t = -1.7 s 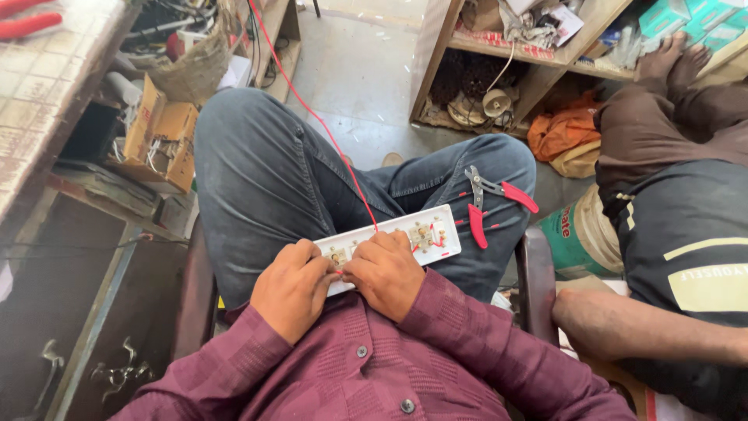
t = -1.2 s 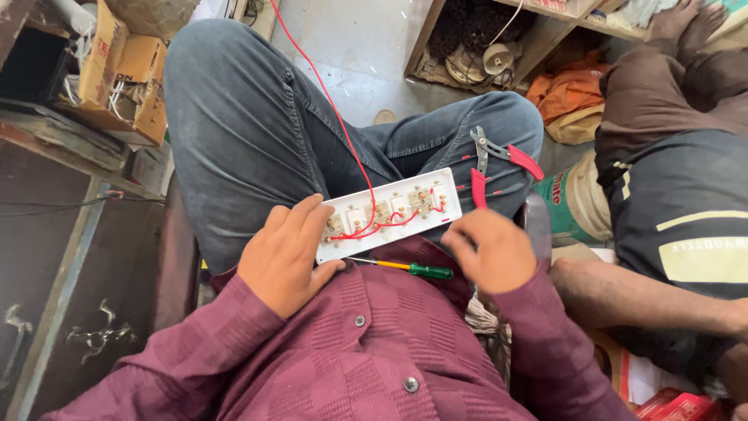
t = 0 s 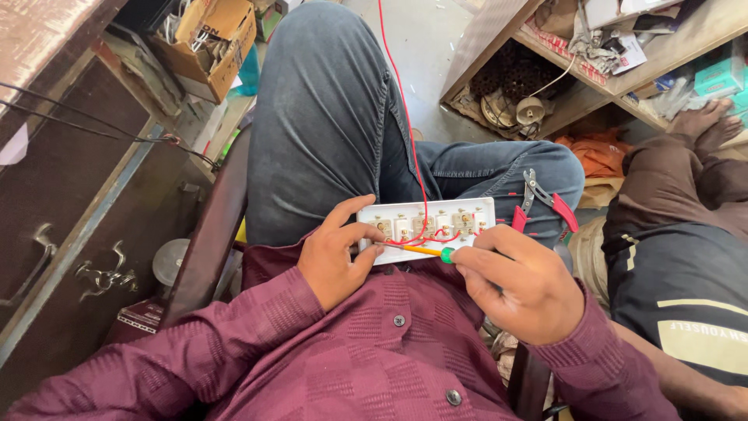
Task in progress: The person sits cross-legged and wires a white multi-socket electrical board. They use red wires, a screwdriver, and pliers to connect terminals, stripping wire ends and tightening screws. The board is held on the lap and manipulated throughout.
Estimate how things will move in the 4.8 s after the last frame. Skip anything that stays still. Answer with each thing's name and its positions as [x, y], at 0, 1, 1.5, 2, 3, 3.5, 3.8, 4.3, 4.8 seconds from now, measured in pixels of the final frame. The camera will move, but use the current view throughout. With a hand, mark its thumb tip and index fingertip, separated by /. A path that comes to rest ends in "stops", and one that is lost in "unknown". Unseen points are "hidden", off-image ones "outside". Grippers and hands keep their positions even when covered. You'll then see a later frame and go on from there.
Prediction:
white multi-socket electrical board: [425, 229] [425, 229] [424, 230] [425, 230] [425, 231] [423, 235] [427, 240] [418, 240] [410, 240]
green and yellow screwdriver: [437, 253] [435, 249] [433, 248] [434, 246] [418, 262] [442, 283] stops
long red wire: [404, 108] [404, 106] [404, 107] [404, 107] [406, 110] [401, 96] [403, 98] [423, 178] [474, 153]
left hand: [379, 250]/[378, 240] [379, 250]/[378, 241] [379, 248]/[382, 237] [376, 248]/[384, 238] [367, 248]/[380, 229] [361, 242]/[373, 215] [408, 243]/[391, 215] [319, 237]/[334, 224] [323, 256]/[322, 251]
right hand: [466, 271]/[457, 256] [471, 281]/[451, 253] [469, 276]/[447, 251] [474, 276]/[451, 250] [434, 288]/[446, 276] [461, 295]/[463, 285] [462, 280]/[462, 275] [433, 177]/[430, 175] [400, 233]/[402, 226]

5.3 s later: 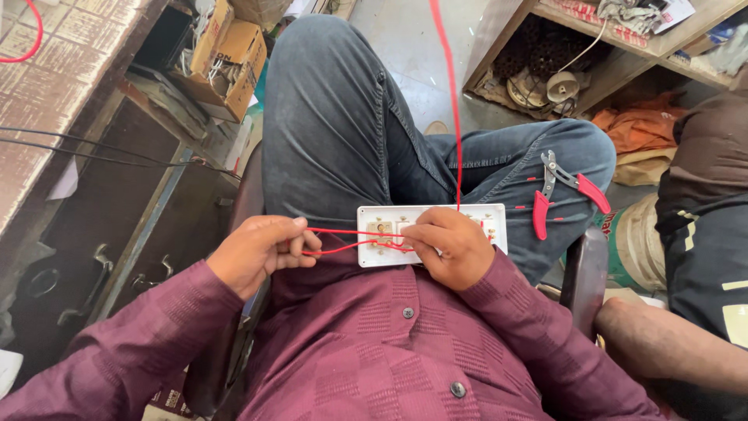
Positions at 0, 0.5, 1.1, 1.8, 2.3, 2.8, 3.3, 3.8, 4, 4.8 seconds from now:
white multi-socket electrical board: [427, 235] [426, 234] [441, 232] [450, 232] [459, 230] stops
red-handled wire stripper pliers: [560, 185] [560, 185] [560, 185] [474, 252] [460, 263] [472, 256] [464, 259] [475, 252] [470, 253] [459, 247]
long red wire: [457, 129] [478, 123] [511, 119] [477, 90] [429, 86] [362, 68] [371, 72] [381, 71] stops
short looped red wire: hidden hidden hidden hidden hidden [317, 221] [318, 223] [329, 212] stops
left hand: [297, 219]/[292, 250] [292, 222]/[302, 238] [426, 246]/[419, 235] [435, 222]/[428, 217] [434, 244]/[430, 229] [445, 236]/[439, 226] [461, 263]/[428, 237] [435, 243]/[418, 222] [425, 221]/[427, 213] [447, 271]/[444, 221]
right hand: [412, 244]/[403, 233] [418, 242]/[410, 232] [463, 228]/[470, 207] [469, 278]/[459, 227] [463, 290]/[451, 265] [464, 276]/[468, 227] [457, 274]/[463, 246] [461, 278]/[469, 229] [460, 271]/[469, 217] [441, 269]/[455, 237]

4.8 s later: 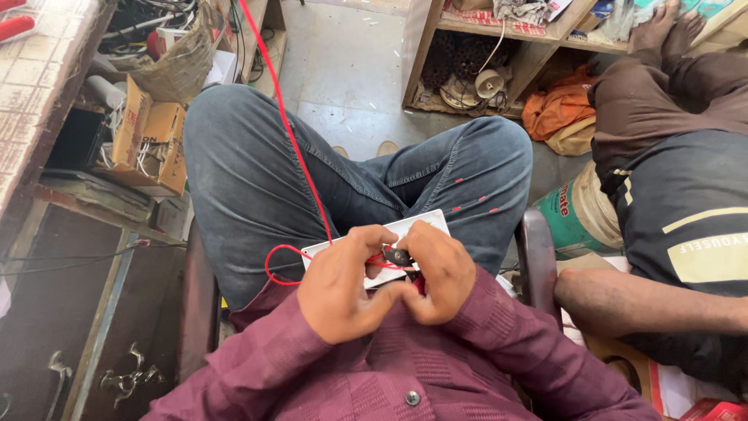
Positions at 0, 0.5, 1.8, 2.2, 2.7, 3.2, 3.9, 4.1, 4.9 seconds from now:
red-handled wire stripper pliers: [404, 262] [452, 215] [467, 199] stops
long red wire: [286, 123] [269, 123] [450, 115] [361, 179] [329, 135] [332, 121] [315, 134] [331, 146] [333, 148]
short looped red wire: [269, 262] [279, 253] [268, 246] [298, 227] [328, 208] [330, 211] [336, 212] [333, 206] [341, 209]
left hand: [400, 287]/[383, 242] [389, 258]/[355, 214] [332, 246]/[348, 246] [366, 232]/[362, 233] [346, 250]/[355, 239] [338, 247]/[345, 236] [333, 262]/[349, 241] [357, 249]/[360, 263] [341, 260]/[336, 236]
right hand: [399, 286]/[401, 253] [441, 228]/[453, 187] [461, 191]/[450, 184] [407, 214]/[398, 213] [377, 235]/[368, 225] [360, 250]/[357, 239] [368, 253]/[366, 242] [367, 253]/[367, 247] [376, 249]/[379, 241]

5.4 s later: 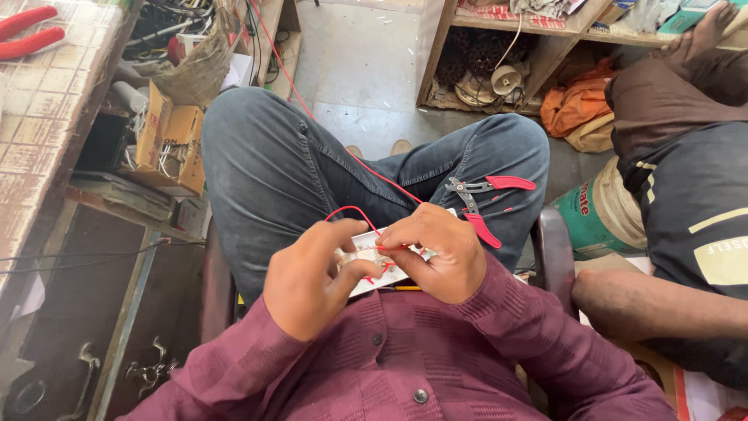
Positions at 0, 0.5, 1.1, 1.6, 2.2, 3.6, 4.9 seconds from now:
long red wire: [345, 150] [344, 148] [337, 142] [342, 147] [339, 167] stops
short looped red wire: [349, 208] [350, 208] [311, 210] [260, 267] [258, 301] [266, 291] [266, 293]
left hand: [370, 269]/[353, 240] [358, 258]/[354, 246] [346, 210]/[395, 203] [358, 233]/[359, 233] [348, 278]/[347, 282] [357, 276]/[352, 274] [357, 271]/[353, 266]
right hand: [386, 251]/[388, 243] [388, 250]/[390, 242] [391, 256]/[372, 263] [379, 265]/[382, 240] [377, 269]/[370, 264] [380, 264]/[376, 256] [382, 263]/[377, 257]

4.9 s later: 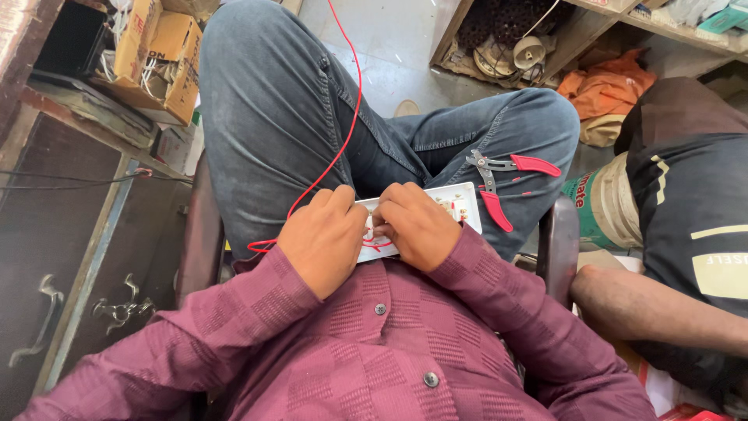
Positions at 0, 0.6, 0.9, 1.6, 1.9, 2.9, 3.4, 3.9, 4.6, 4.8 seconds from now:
green and yellow screwdriver: [421, 262] [421, 262] [421, 262] [461, 233] [439, 222] [396, 226] hidden hidden hidden hidden
left hand: [357, 235]/[354, 229] [361, 228]/[357, 227] [367, 235]/[357, 231] [375, 227]/[382, 224] stops
right hand: [384, 230]/[381, 224] [386, 226]/[377, 219] [428, 245]/[431, 236] [501, 245]/[501, 229] [475, 227]/[472, 213] [409, 243]/[430, 228] [410, 243]/[416, 228] [417, 250]/[409, 232] [410, 244]/[416, 235] [416, 237]/[420, 226]

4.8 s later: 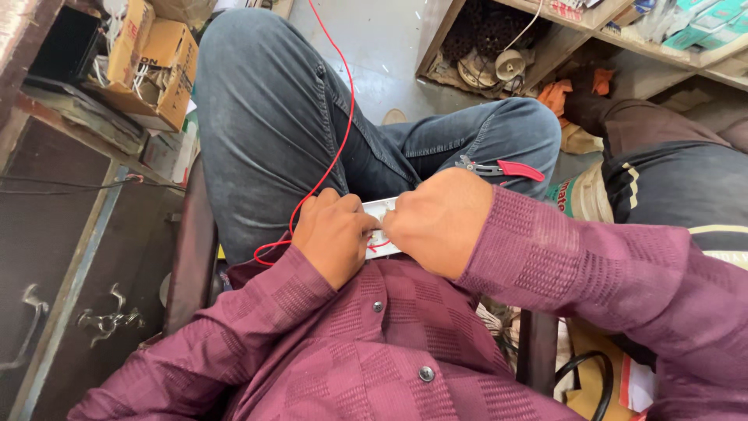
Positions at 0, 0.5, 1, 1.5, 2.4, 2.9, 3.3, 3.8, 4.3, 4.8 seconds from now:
white multi-socket electrical board: [381, 225] [397, 228] stops
green and yellow screwdriver: hidden hidden [426, 240] [412, 266] stops
red-handled wire stripper pliers: [489, 171] [489, 171] [489, 171] [489, 171] [515, 196] [547, 188] [526, 184] [465, 245] [463, 239] [465, 233]
long red wire: [349, 119] [344, 120] [334, 103] [351, 84] [347, 87] [346, 87] [351, 85] [346, 90] [345, 81] [340, 85]
short looped red wire: [262, 250] [329, 239] [334, 246] stops
left hand: [368, 232]/[375, 229] [317, 232]/[319, 232] [328, 196]/[332, 201] [417, 208]/[430, 216] [431, 213]/[429, 200] [427, 213]/[426, 192] [440, 207]/[438, 197] [440, 201]/[439, 198] stops
right hand: [411, 240]/[415, 230] [410, 242]/[421, 237] [443, 261]/[457, 240] [469, 224]/[492, 181] [470, 223]/[528, 192] [495, 208]/[553, 185] [482, 201]/[534, 174] [460, 274]/[444, 254] [456, 264]/[453, 244] [457, 258]/[455, 235]

